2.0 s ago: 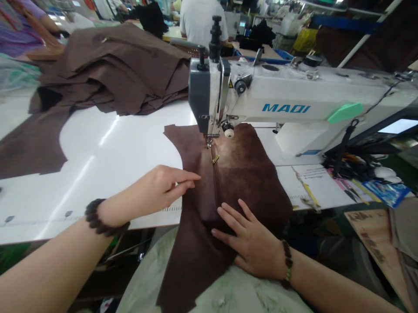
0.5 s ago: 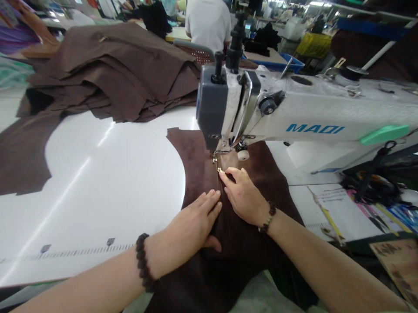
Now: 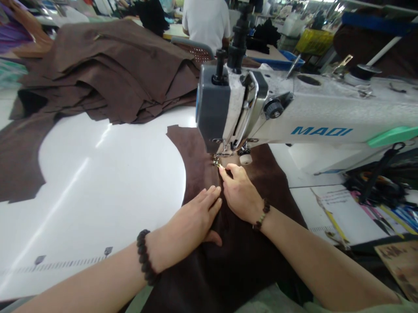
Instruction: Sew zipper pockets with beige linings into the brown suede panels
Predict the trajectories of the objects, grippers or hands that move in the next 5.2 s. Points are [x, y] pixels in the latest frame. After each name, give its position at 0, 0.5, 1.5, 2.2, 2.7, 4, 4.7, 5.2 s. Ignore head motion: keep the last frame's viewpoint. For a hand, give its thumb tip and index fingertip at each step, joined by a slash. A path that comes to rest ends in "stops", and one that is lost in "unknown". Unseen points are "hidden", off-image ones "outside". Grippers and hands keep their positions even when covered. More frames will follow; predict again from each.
brown suede panel with zipper pocket: [225, 222] [228, 225] [226, 222] [227, 220] [227, 221] [227, 216] [224, 205] [226, 203]
left hand: [220, 244]/[220, 201] [219, 241]/[222, 202] [222, 247]/[223, 210] [221, 248]/[222, 211] [221, 248]/[222, 211] [219, 245]/[221, 209] [220, 241]/[219, 203] [219, 243]/[221, 208]
right hand: [225, 182]/[220, 168] [228, 181]/[222, 164] [230, 206]/[224, 184] [221, 179]/[224, 163] [223, 179]/[221, 162] [223, 187]/[222, 169] [229, 202]/[224, 182] [230, 204]/[223, 184]

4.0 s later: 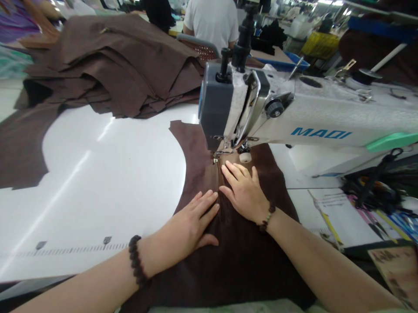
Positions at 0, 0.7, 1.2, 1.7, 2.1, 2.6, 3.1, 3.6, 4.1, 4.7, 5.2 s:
brown suede panel with zipper pocket: [224, 213] [222, 203] [223, 200] [222, 188] [221, 180] [220, 172] [221, 172] [219, 167] [220, 166] [221, 165] [233, 181]
left hand: [215, 241]/[218, 206] [216, 237]/[217, 200] [215, 239]/[219, 205] [216, 220]/[218, 191] [215, 206]/[218, 180] [216, 195]/[217, 175] [218, 198]/[218, 176] [217, 190]/[219, 169] [218, 183]/[219, 167] [217, 180]/[218, 166] [206, 170]/[209, 166]
right hand: [222, 184]/[222, 167] [227, 199]/[223, 179] [228, 201]/[221, 182] [227, 188]/[221, 170] [224, 178]/[221, 161] [223, 170]/[220, 161] [224, 171]/[221, 160] [222, 165]/[221, 162] [223, 162]/[220, 165] [223, 159]/[221, 164] [234, 195]/[238, 178]

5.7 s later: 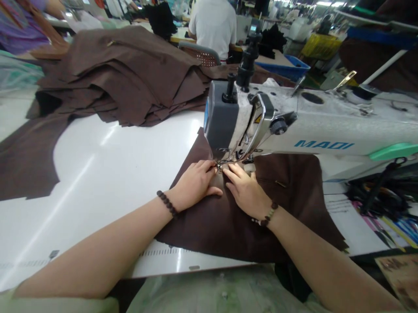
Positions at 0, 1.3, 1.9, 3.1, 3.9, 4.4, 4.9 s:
brown suede panel with zipper pocket: [251, 198] [252, 197] [253, 197] [250, 192] [250, 192] [247, 237] [243, 252]
left hand: [222, 193]/[217, 171] [224, 195]/[220, 176] [223, 196]/[222, 175] [222, 189]/[221, 174] [222, 187]/[221, 173] [201, 270]/[208, 228] [208, 261]/[209, 223]
right hand: [230, 181]/[224, 169] [231, 178]/[222, 169] [231, 177]/[222, 169] [228, 173]/[221, 166] [229, 173]/[222, 165] [235, 248]/[223, 221] [274, 216]/[277, 191]

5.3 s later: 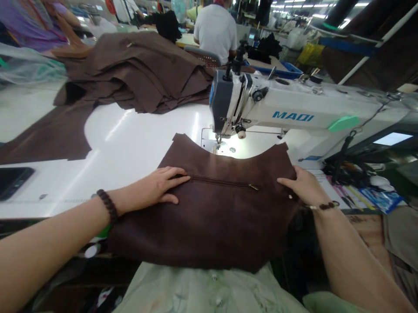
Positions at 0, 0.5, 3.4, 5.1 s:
brown suede panel with zipper pocket: [219, 202] [170, 198] [172, 201] [173, 198]
left hand: [180, 198]/[191, 178] [219, 196]/[219, 197] [198, 221]/[200, 223] [203, 223]/[212, 215]
right hand: [279, 179]/[283, 170] [228, 275]/[220, 263] [239, 228]/[236, 224] [242, 233]/[243, 229]

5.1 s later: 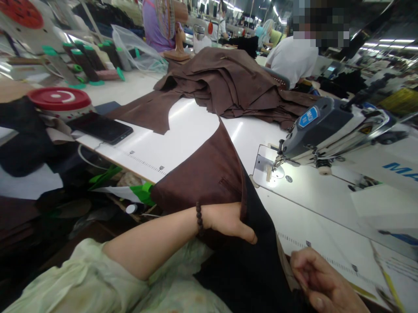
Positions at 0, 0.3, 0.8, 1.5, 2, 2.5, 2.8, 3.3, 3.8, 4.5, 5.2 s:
brown suede panel with zipper pocket: [225, 200] [227, 198] [225, 200] [222, 203] [222, 194] [223, 193] [223, 193] [224, 197] [224, 195] [227, 190] [238, 200]
left hand: [257, 245]/[268, 242] [259, 248]/[267, 244] [262, 246]/[270, 239] [218, 201]/[221, 184] [217, 202]/[217, 188] [216, 202]/[218, 187] [216, 202]/[219, 183] [219, 183]/[213, 182] [219, 181]/[213, 179] [210, 162]/[205, 152] [217, 144]/[213, 139]
right hand: [310, 289]/[296, 279] [289, 279]/[287, 269] [289, 271]/[289, 262] [265, 242]/[260, 215] [252, 222]/[249, 203] [252, 223]/[248, 203] [252, 222]/[248, 203] [253, 220]/[249, 202] [253, 221]/[249, 202] [263, 224]/[264, 199] [266, 251]/[280, 222]

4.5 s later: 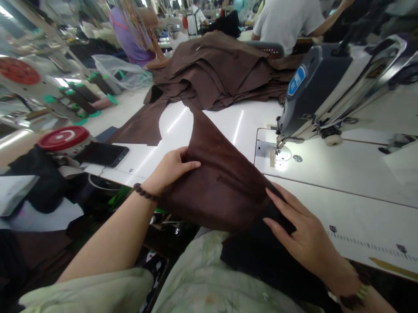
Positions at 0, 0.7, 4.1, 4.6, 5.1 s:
brown suede panel with zipper pocket: [225, 187] [228, 199] hidden hidden hidden
left hand: [202, 162]/[198, 153] [184, 146]/[188, 140] unknown
right hand: [270, 216]/[265, 189] [276, 245]/[284, 213] [328, 259]/[318, 239] unknown

